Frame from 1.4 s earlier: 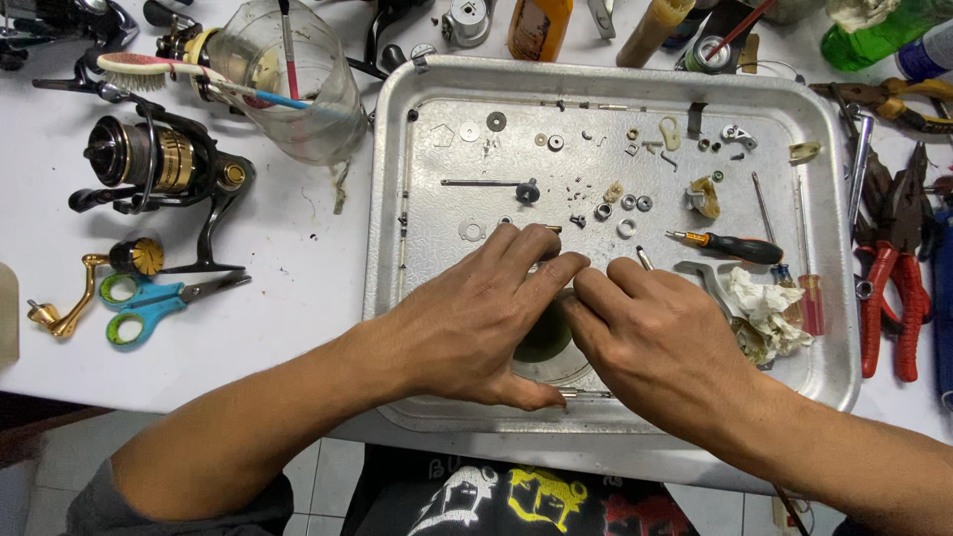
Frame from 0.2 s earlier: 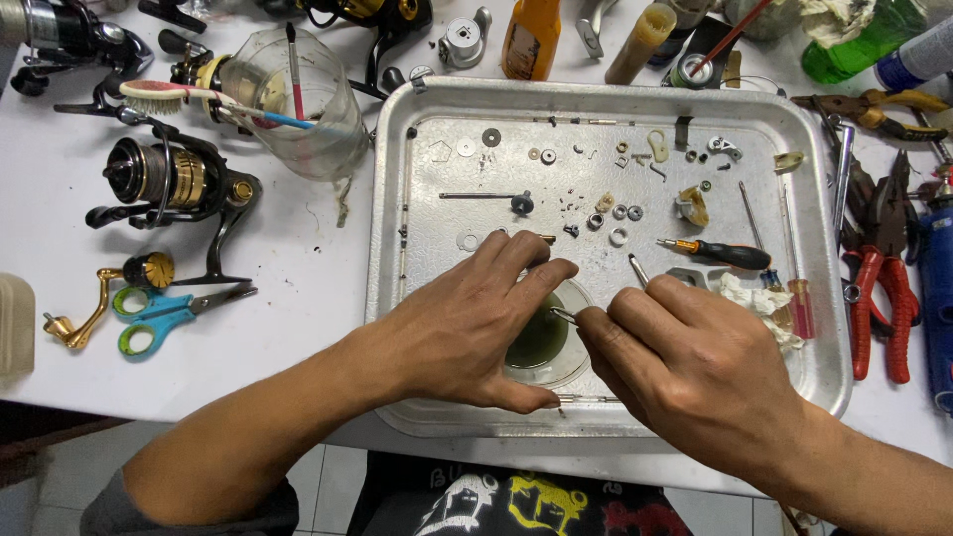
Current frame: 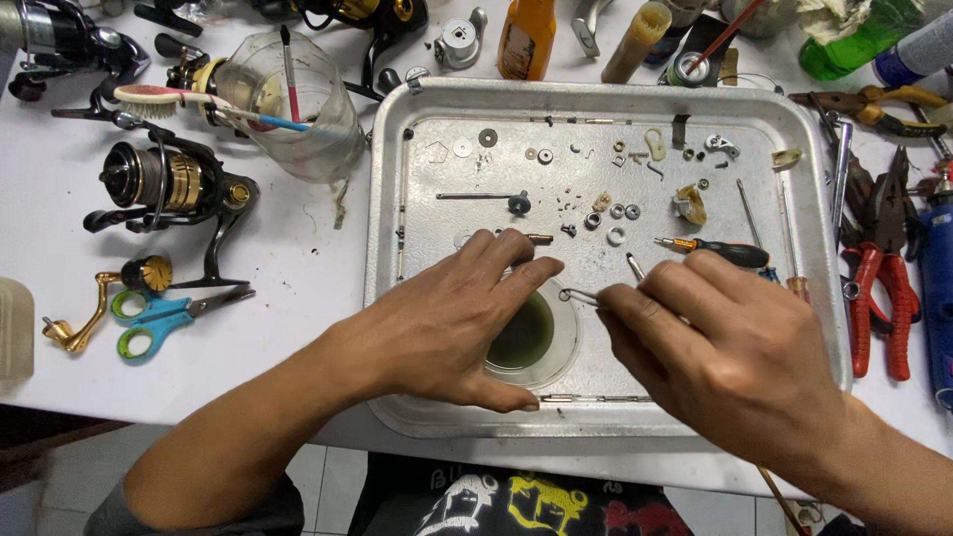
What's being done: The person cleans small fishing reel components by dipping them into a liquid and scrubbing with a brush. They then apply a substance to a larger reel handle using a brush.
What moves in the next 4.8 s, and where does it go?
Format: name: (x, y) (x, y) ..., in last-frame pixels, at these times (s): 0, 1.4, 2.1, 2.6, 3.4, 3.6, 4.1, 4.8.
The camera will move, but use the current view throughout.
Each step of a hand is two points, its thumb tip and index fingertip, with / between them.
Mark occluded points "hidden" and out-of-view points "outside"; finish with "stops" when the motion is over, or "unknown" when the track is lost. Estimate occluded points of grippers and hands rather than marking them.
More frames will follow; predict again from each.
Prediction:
clear plastic cup: (527, 333) (516, 322) (535, 329) (543, 358) (539, 335) (519, 291) (460, 220) (372, 168)
metal tweezers: (587, 299) (623, 266) (613, 335) (593, 353) (707, 268) (768, 211) (771, 200) (752, 196)
left hand: (531, 407)/(558, 274) (506, 398)/(545, 261) (529, 401)/(578, 252) (513, 423)/(595, 283) (524, 403)/(584, 271) (515, 362)/(560, 230) (467, 299)/(469, 128) (406, 241)/(350, 48)
right hand: (593, 304)/(610, 298) (634, 276)/(641, 259) (631, 344)/(631, 322) (604, 362)/(603, 339) (703, 280)/(703, 268) (781, 219)/(781, 205) (769, 202)/(788, 196) (763, 189)/(778, 192)

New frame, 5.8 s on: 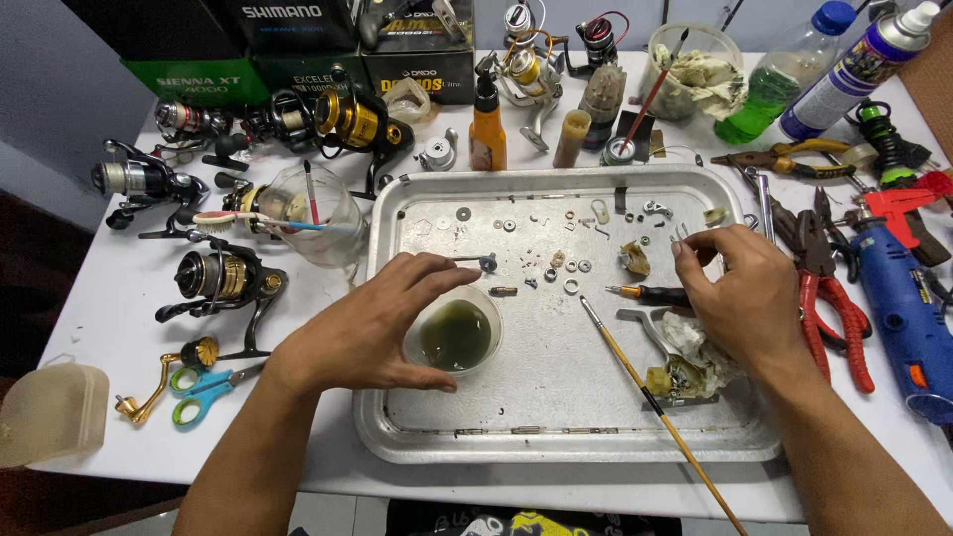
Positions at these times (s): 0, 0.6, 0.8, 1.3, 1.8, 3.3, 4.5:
clear plastic cup: (454, 332) (432, 308) (433, 311) (432, 307) (432, 307) (430, 309) (319, 311)
silver fishing reel body: (669, 366) (669, 366) (669, 366) (670, 362) (677, 364) (751, 300) (736, 306)
left hand: (455, 390)/(477, 277) (430, 367)/(453, 257) (432, 372)/(455, 259) (435, 305)/(412, 289) (422, 286)/(407, 283) (448, 360)/(469, 263) (350, 338)/(354, 257)
right hand: (681, 247)/(689, 246) (732, 227)/(738, 229) (703, 274)/(704, 265) (684, 403)/(651, 351) (677, 408)/(665, 361) (801, 324)/(748, 279) (781, 331)/(736, 287)

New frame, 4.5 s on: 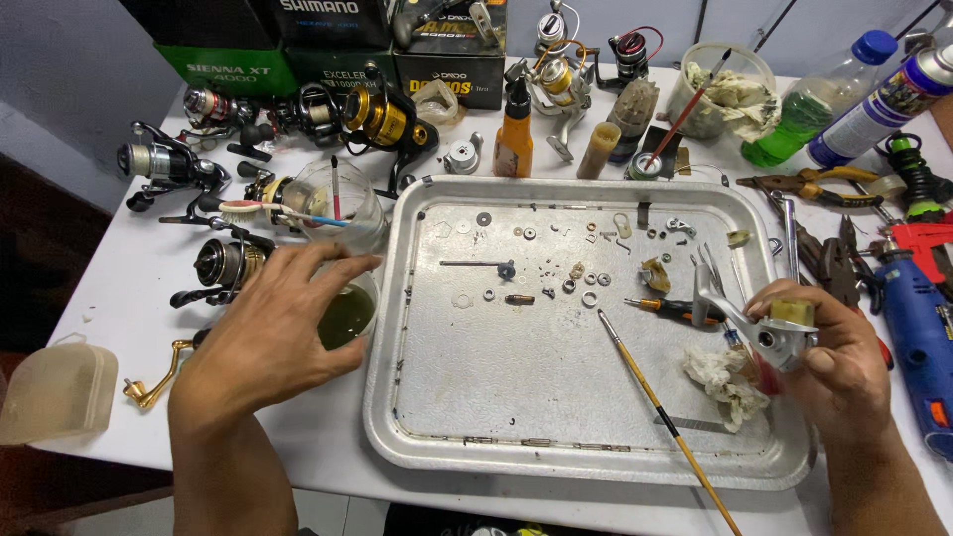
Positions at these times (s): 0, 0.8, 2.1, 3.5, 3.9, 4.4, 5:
clear plastic cup: (341, 311) (342, 318) (322, 324) stops
silver fishing reel body: (768, 333) (751, 335) (632, 314) (475, 275) (479, 275) stops
red-handled paintbrush: (688, 107) (688, 107) (688, 107) (688, 107) (688, 107) (683, 107) (740, 66)
left hand: (371, 341)/(379, 260) (375, 368)/(368, 259) (566, 346)/(568, 314) (461, 245)/(478, 235) (464, 248)/(479, 236) (467, 248)/(481, 239) (479, 259)/(486, 245)
right hand: (813, 362)/(764, 313) (789, 364)/(744, 322) (611, 367)/(628, 314) (648, 357)/(634, 357) (696, 269)/(691, 260) (666, 144)/(676, 126) (729, 44)/(719, 50)

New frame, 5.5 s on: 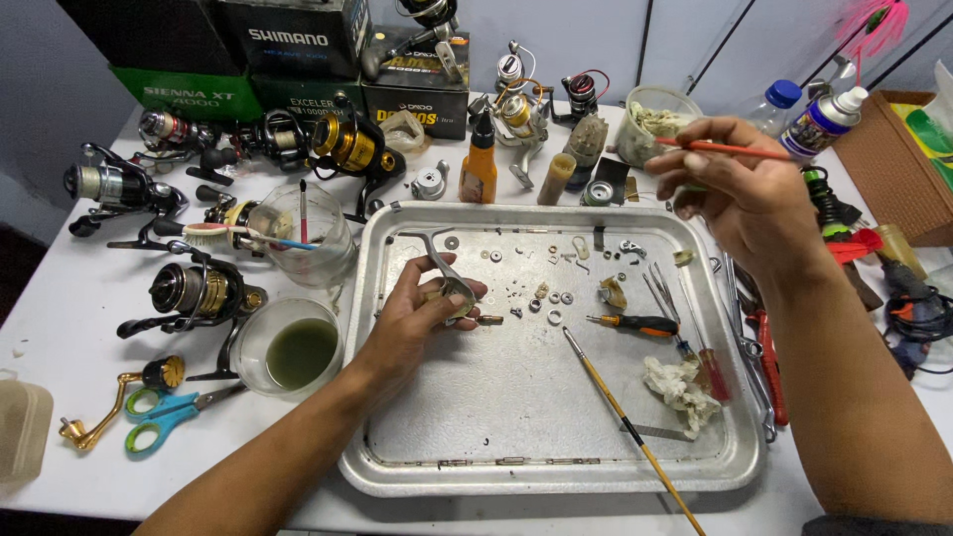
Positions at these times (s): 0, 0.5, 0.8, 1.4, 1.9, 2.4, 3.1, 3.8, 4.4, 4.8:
silver fishing reel body: (454, 292) (457, 295) (456, 294) (457, 296) (466, 299) (486, 316) (489, 320) (492, 316) (495, 320) (498, 322)
red-handled paintbrush: (730, 149) (628, 99) (620, 99) (614, 107) (629, 104) (618, 301) (621, 338) (598, 393) (618, 384) (624, 382)
left hand: (459, 298)/(453, 263) (455, 287)/(457, 264) (451, 282)/(454, 264) (451, 283)/(454, 263) (456, 325)/(466, 269) (471, 320)/(492, 284) (471, 330)/(499, 281) (479, 334)/(499, 280) (478, 337)/(505, 286) (480, 339)/(506, 285)
right hand: (690, 163)/(687, 143) (596, 112)/(592, 119) (593, 112)/(589, 116) (593, 120)/(589, 119) (600, 114)/(597, 119) (589, 312)/(575, 307) (580, 344)/(564, 339) (556, 384)/(544, 371) (571, 375)/(558, 367) (570, 378)/(553, 369)

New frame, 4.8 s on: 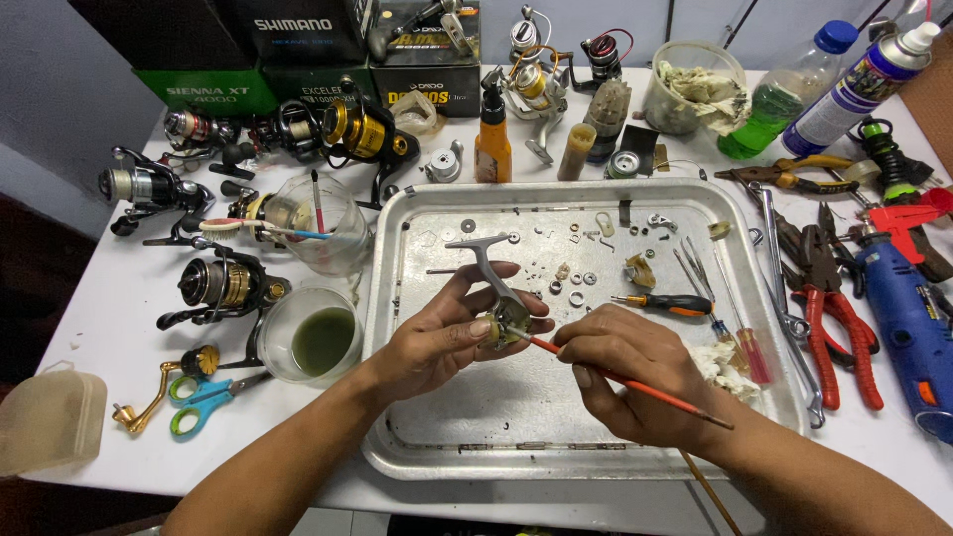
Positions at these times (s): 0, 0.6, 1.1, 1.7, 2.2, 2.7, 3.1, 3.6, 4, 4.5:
red-handled paintbrush: (622, 380) (618, 389) (628, 380) (629, 377) (628, 382) (620, 390) (622, 374) (618, 374) (639, 368) (726, 320)
left hand: (487, 328)/(515, 271) (489, 332)/(518, 276) (491, 334)/(520, 278) (492, 338)/(521, 280) (493, 340)/(523, 282) (493, 338)/(523, 282) (494, 336)/(523, 281) (493, 336)/(523, 278) (482, 326)/(516, 275) (476, 312)/(509, 268)
right hand: (580, 368)/(563, 358) (579, 369)/(567, 363) (590, 363)/(575, 355) (588, 358)/(574, 354) (583, 371)/(570, 360) (578, 369)/(570, 369) (579, 358)/(569, 358) (581, 360)/(569, 358) (594, 353)/(577, 348) (671, 287)/(639, 282)

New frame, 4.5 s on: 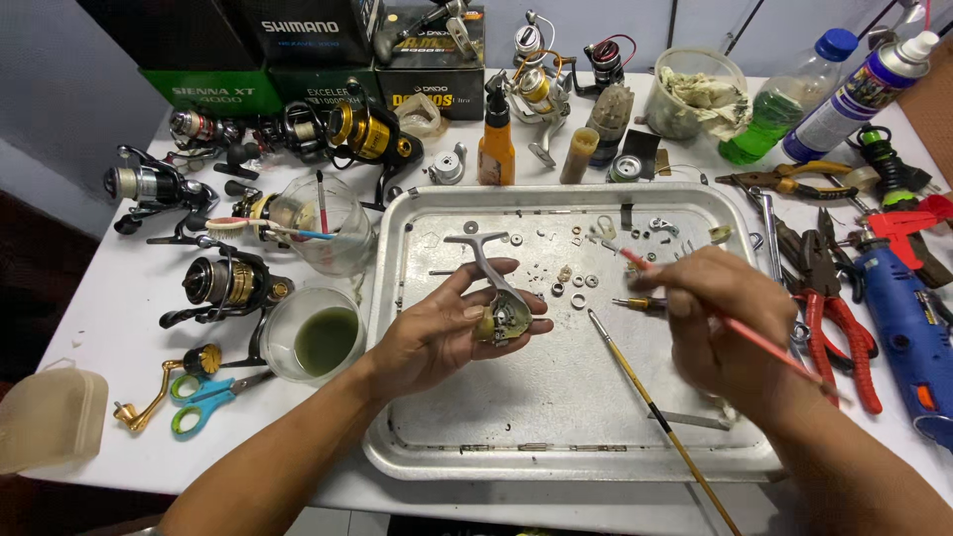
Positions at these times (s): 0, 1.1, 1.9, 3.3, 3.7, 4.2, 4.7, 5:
silver fishing reel body: (505, 308) (479, 283) (481, 285) (491, 294) (495, 297) (501, 303) stops
red-handled paintbrush: (730, 322) (671, 257) (686, 312) (669, 316) stops
left hand: (481, 312)/(514, 269) (455, 271)/(486, 242) (464, 277)/(487, 245) (474, 290)/(501, 251) (475, 294)/(507, 253) (484, 306)/(509, 254) (493, 327)/(517, 261) (497, 334)/(516, 262)
right hand: (676, 289)/(643, 283) (661, 245)/(658, 233) (674, 300)/(685, 288) (608, 289)/(607, 269) (603, 290)/(604, 272) (524, 321)/(532, 306) (522, 317)/(526, 311) (517, 321)/(525, 312)

